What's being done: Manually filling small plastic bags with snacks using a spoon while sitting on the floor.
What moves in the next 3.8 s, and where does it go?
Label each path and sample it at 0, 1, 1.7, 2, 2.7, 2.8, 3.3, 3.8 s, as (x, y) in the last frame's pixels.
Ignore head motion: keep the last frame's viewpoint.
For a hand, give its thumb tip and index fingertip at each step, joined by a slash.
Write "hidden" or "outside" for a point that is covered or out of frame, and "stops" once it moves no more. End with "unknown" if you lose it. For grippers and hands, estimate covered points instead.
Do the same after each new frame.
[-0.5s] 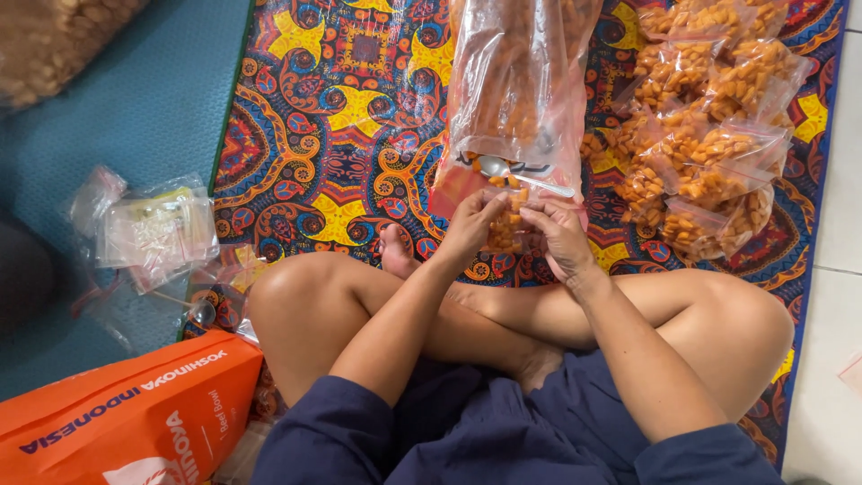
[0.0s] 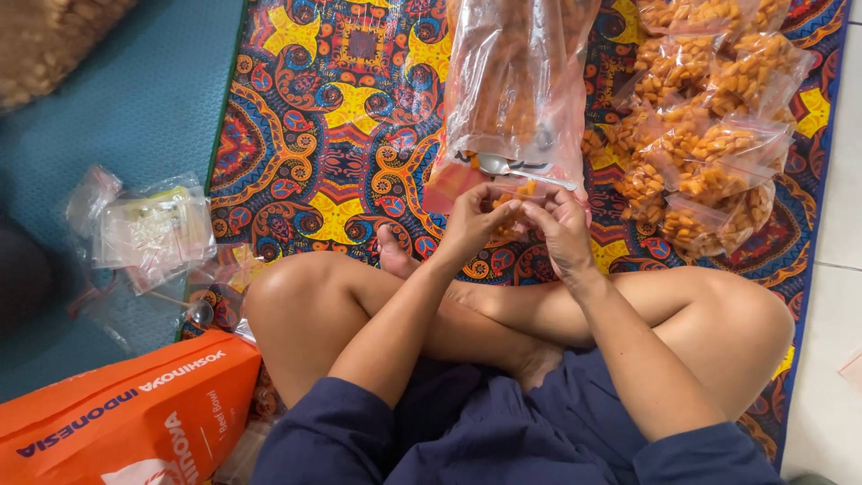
left hand: (526, 203)/(518, 197) (514, 193)/(514, 184) (521, 196)/(519, 190) (521, 198)/(521, 191) (523, 193)/(524, 184) (527, 197)/(526, 184) (539, 230)/(529, 192) (540, 240)/(530, 197)
right hand: (523, 204)/(529, 187) (531, 205)/(537, 205) (539, 203)/(542, 197) (544, 208)/(548, 196) (519, 218)/(525, 185) (517, 219)/(523, 190) (528, 209)/(535, 194) (532, 211)/(540, 197)

